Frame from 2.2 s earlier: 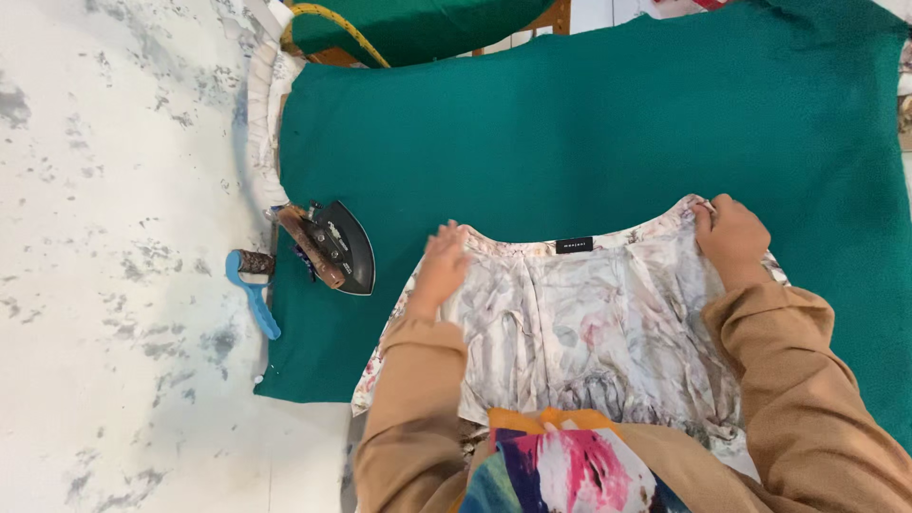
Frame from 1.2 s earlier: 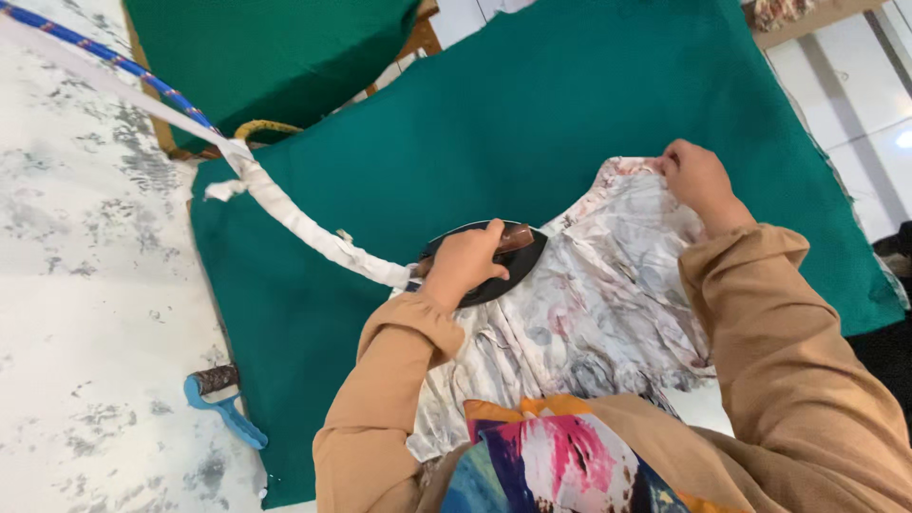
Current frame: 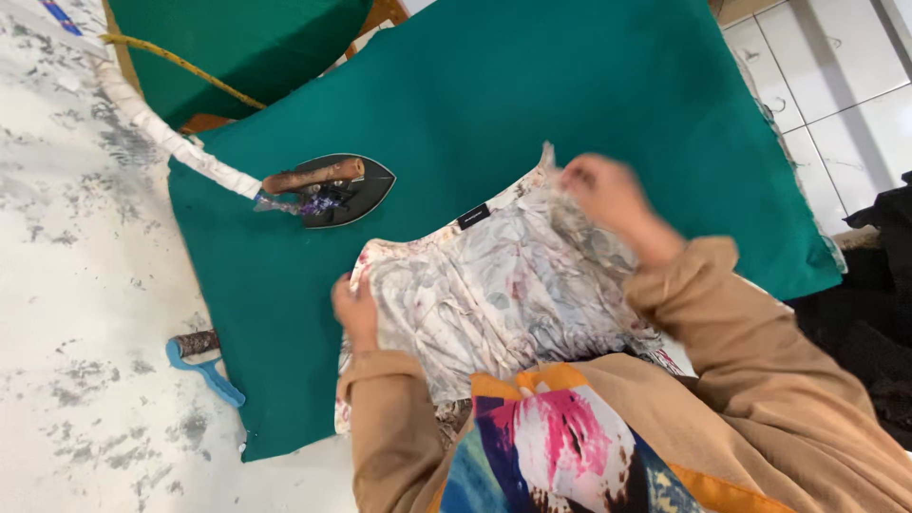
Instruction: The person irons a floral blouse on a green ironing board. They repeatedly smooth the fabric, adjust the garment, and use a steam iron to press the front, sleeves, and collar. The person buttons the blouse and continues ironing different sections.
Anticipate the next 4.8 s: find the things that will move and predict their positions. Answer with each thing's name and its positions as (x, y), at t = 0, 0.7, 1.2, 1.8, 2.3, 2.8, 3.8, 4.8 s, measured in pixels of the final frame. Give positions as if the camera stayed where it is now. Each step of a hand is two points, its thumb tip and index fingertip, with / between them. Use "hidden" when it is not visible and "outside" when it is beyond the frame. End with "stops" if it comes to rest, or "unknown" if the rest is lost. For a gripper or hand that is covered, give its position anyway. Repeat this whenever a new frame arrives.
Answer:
floral blouse: (492, 292) (564, 273) (555, 288) (559, 286) (559, 291) (554, 288) (551, 294) (538, 284)
left hand: (370, 270)/(358, 272) (499, 234)/(496, 231) (498, 265)/(500, 259) (507, 283)/(503, 261) (502, 274)/(497, 256) (499, 261)/(494, 255) (499, 279)/(494, 261) (404, 176)/(388, 175)
right hand: (568, 184)/(568, 181) (526, 289)/(523, 281) (521, 283)/(513, 274) (519, 277)/(511, 270) (511, 275)/(507, 262) (514, 279)/(509, 272) (512, 274)/(510, 269) (578, 220)/(589, 211)

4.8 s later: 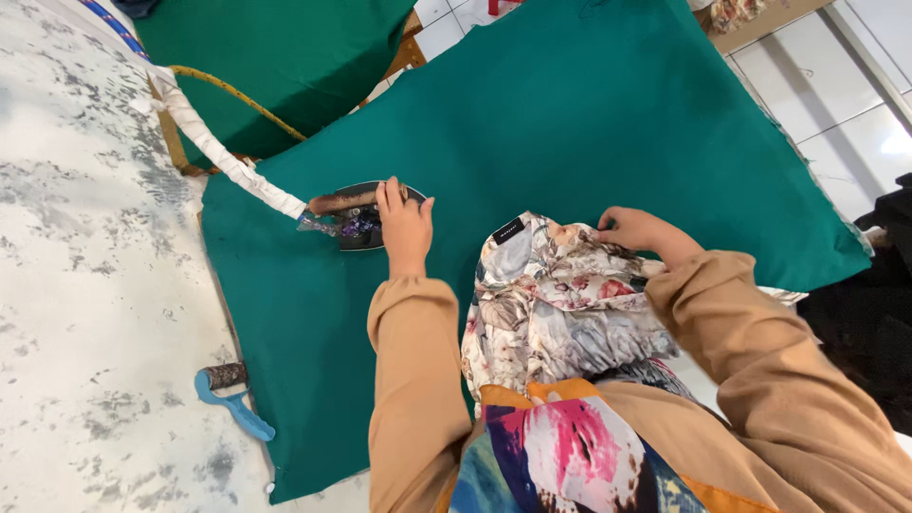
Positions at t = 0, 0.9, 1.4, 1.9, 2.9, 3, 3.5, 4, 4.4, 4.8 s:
black steam iron with wooden handle: (370, 215) (287, 243) (287, 243) (287, 243) (287, 243) (287, 243) (287, 243) (287, 243) (308, 264) (356, 254)
floral blouse: (563, 299) (572, 344) (610, 419) (631, 409) (596, 404) (595, 408) (575, 349) (521, 214) (558, 221) (558, 221)
left hand: (430, 200)/(413, 200) (476, 376)/(463, 362) (558, 486)/(560, 482) (514, 462)/(509, 451) (468, 461)/(463, 465) (467, 466)/(463, 471) (387, 385)/(373, 385) (322, 140)/(320, 132) (304, 277)/(309, 257) (350, 224)/(325, 204)
right hand: (596, 235)/(604, 227) (701, 347)/(689, 317) (735, 384)/(731, 368) (762, 358)/(754, 344) (801, 353)/(792, 344) (793, 356)/(788, 347) (786, 204)/(783, 197) outside (542, 384)/(516, 347) (551, 382)/(528, 369)

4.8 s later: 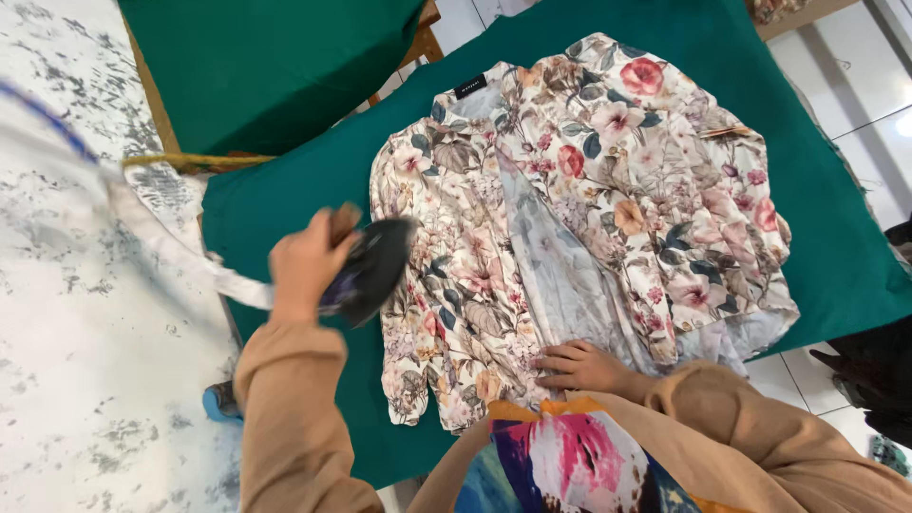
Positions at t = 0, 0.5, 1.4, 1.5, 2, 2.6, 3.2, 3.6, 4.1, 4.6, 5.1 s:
black steam iron with wooden handle: (363, 268) (497, 163) (495, 349) (492, 316) (489, 235) (472, 267) (310, 318) stops
floral blouse: (573, 228) (587, 218) (571, 242) (571, 240) (571, 230) (575, 234) (565, 233) (538, 226) (542, 214) (548, 219) (550, 219)
left hand: (357, 235)/(330, 214) (519, 164)/(493, 116) (517, 320)/(484, 301) (516, 287)/(479, 270) (507, 225)/(474, 197) (484, 239)/(447, 217) (410, 332)/(407, 319) (540, 388)/(526, 366) (541, 407)/(529, 388) (541, 385)/(525, 372) (578, 401)/(570, 396)
right hand: (561, 393)/(538, 379) (567, 401)/(552, 388) (607, 368)/(593, 357) (582, 401)/(560, 389) (579, 421)/(558, 412) (628, 313)/(622, 299) (586, 227)/(584, 214) (482, 139)/(483, 132) (488, 150)/(485, 130) (500, 156)/(495, 127) (518, 147)/(504, 129)

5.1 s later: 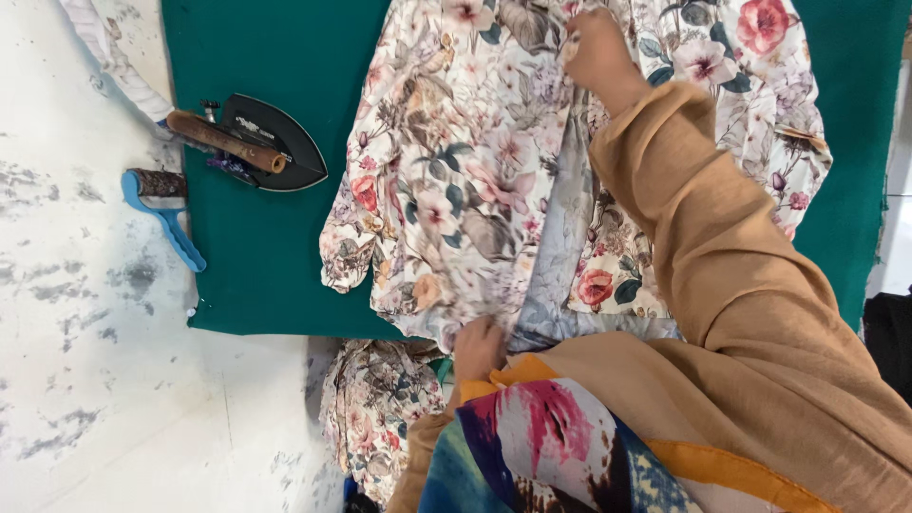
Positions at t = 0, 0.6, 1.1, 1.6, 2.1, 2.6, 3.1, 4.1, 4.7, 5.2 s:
black steam iron with wooden handle: (265, 144) (265, 144) (265, 144) (271, 160) (460, 84) (492, 84) (510, 152) (259, 183) stops
floral blouse: (563, 157) (575, 153) (584, 161) (586, 175) (591, 176) (583, 176) (586, 180) (554, 206) (550, 195) (554, 179)
left hand: (502, 338)/(497, 331) (458, 203)/(432, 186) (473, 96)/(438, 51) (240, 174)/(242, 138) (461, 50)/(428, 30) (492, 78)/(467, 34) (511, 156)/(490, 100) (371, 227)/(353, 195) (507, 295)/(512, 286) (518, 226)/(519, 209)
right hand: (571, 56)/(567, 25) (546, 121)/(566, 50) (545, 154)/(572, 50) (521, 274)/(519, 249) (511, 330)/(501, 306) (506, 338)/(494, 317) (506, 331)/(499, 312) (613, 354)/(617, 345) (563, 275)/(564, 268) (561, 256)/(567, 257)

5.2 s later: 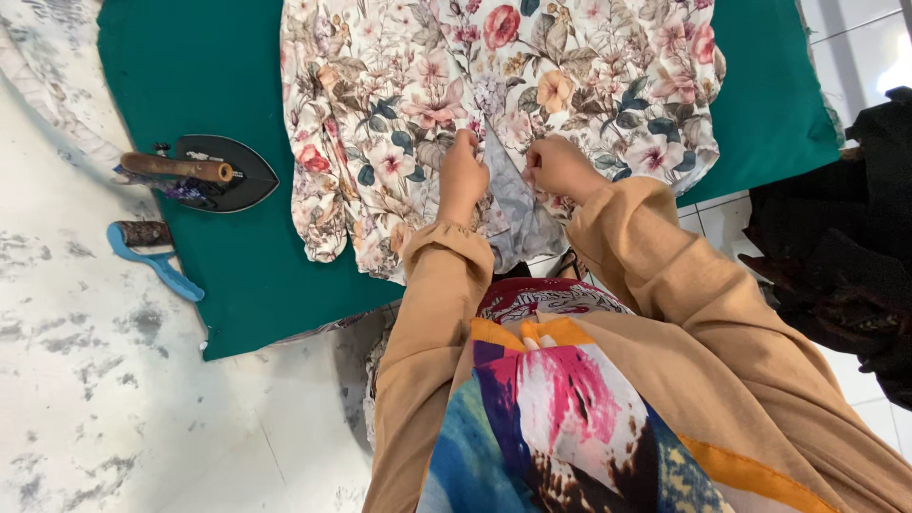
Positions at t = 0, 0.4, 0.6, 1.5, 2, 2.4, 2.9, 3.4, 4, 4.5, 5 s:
left hand: (479, 160)/(474, 143) (515, 235)/(494, 223) (507, 213)/(486, 201) (505, 225)/(491, 213) (510, 216)/(506, 212) (516, 228)/(512, 216) (513, 232)/(513, 213) (524, 235)/(511, 208) (500, 188)/(489, 185) (505, 186)/(504, 183) (507, 192)/(506, 188)
right hand: (530, 173)/(535, 171) (525, 192)/(530, 191) (524, 189)/(528, 186) (518, 201)/(519, 197) (522, 214)/(523, 211) (522, 213)/(527, 207) (514, 214)/(521, 209) (519, 206)/(526, 200) (518, 175)/(515, 172) (522, 188)/(524, 184) (522, 188)/(522, 183)

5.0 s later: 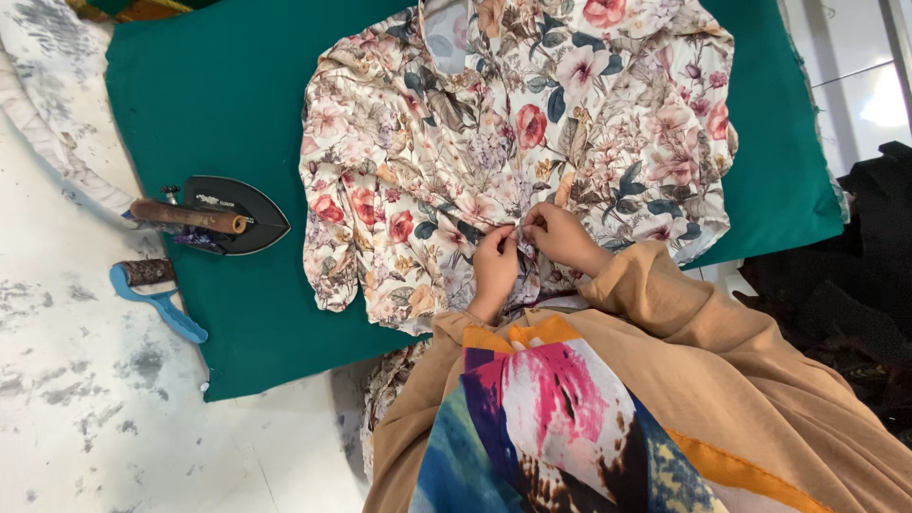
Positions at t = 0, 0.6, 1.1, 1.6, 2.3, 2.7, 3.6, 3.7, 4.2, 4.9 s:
left hand: (513, 233)/(512, 228) (512, 237)/(507, 233) (512, 236)/(508, 232) (512, 232)/(510, 229) (511, 241)/(516, 230) (517, 230)/(515, 225) (482, 170)/(475, 164) (457, 101)/(447, 86) (488, 162)/(467, 164) (504, 205)/(482, 203)
right hand: (528, 230)/(528, 224) (527, 230)/(528, 222) (526, 230)/(527, 226) (525, 229)/(526, 224) (526, 223)/(535, 219) (529, 222)/(540, 220) (523, 242)/(532, 231) (519, 246)/(526, 233) (516, 233)/(495, 212) (513, 191)/(497, 177)

